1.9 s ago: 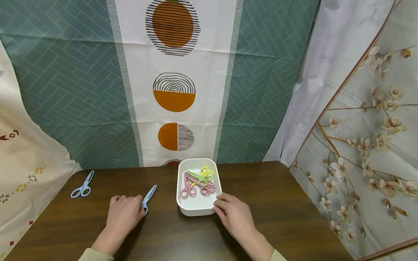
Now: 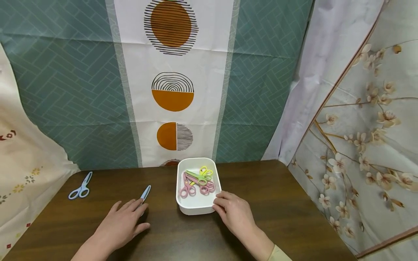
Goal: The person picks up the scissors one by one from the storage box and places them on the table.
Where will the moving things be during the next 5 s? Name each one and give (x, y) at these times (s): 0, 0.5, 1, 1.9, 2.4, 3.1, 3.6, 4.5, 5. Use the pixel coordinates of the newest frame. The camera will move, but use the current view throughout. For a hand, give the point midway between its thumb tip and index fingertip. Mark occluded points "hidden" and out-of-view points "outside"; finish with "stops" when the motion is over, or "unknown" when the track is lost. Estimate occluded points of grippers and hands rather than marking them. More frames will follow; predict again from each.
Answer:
light blue scissors: (144, 196) (142, 198) (142, 197) (134, 190) (127, 186) (112, 182) (108, 181) (103, 179) (102, 179)
left hand: (147, 218) (146, 221) (146, 220) (139, 209) (133, 202) (122, 196) (117, 194) (110, 193) (109, 192)

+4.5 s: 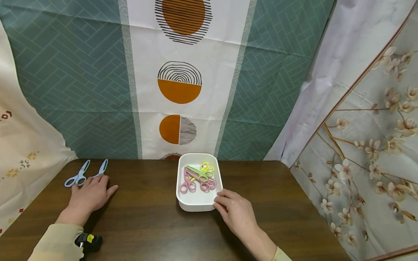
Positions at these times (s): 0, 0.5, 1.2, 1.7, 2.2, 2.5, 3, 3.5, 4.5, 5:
left hand: (109, 185) (107, 183) (108, 183) (107, 183) (108, 181) (112, 177) (131, 178) (147, 180) (186, 186) (191, 191)

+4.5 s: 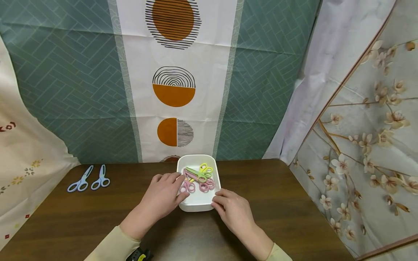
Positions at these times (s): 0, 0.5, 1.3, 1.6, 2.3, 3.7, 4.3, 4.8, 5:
pink scissors: (187, 183) (187, 183) (188, 183) (188, 183) (187, 178) (191, 183) (185, 178) (180, 174) (177, 171)
left hand: (183, 186) (189, 191) (188, 192) (188, 191) (191, 187) (192, 187) (188, 176) (181, 172) (174, 172)

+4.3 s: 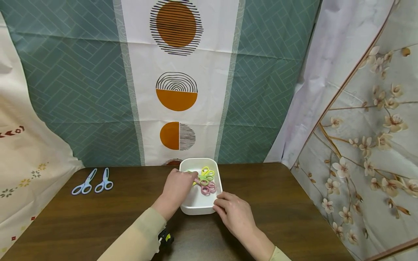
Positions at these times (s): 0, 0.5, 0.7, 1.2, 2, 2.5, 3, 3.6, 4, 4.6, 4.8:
pink scissors: (187, 181) (182, 176) (179, 174) (160, 177) (148, 191) (146, 191) (145, 192) (146, 192) (145, 194) (140, 190) (138, 188)
left hand: (190, 179) (183, 175) (176, 175) (158, 177) (146, 190) (141, 201) (142, 204) (151, 210) (155, 211) (150, 205) (148, 201)

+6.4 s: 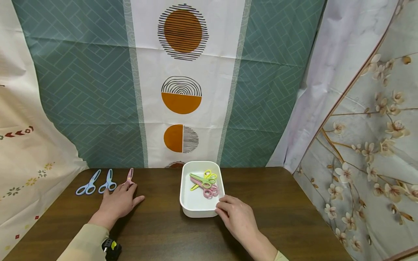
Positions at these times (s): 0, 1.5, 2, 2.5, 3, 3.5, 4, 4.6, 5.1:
left hand: (137, 191) (159, 186) (181, 190) (199, 192) (207, 191) (207, 192) (205, 192) (203, 190) (201, 194)

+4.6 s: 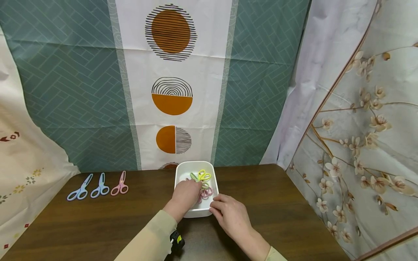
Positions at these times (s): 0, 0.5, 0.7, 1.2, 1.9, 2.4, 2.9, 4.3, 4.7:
light green scissors: (199, 182) (198, 184) (197, 184) (196, 182) (186, 186) (172, 191) (158, 197) (147, 206) (147, 204)
left hand: (197, 190) (195, 194) (195, 195) (190, 192) (180, 198) (167, 204) (153, 211) (137, 220) (149, 215)

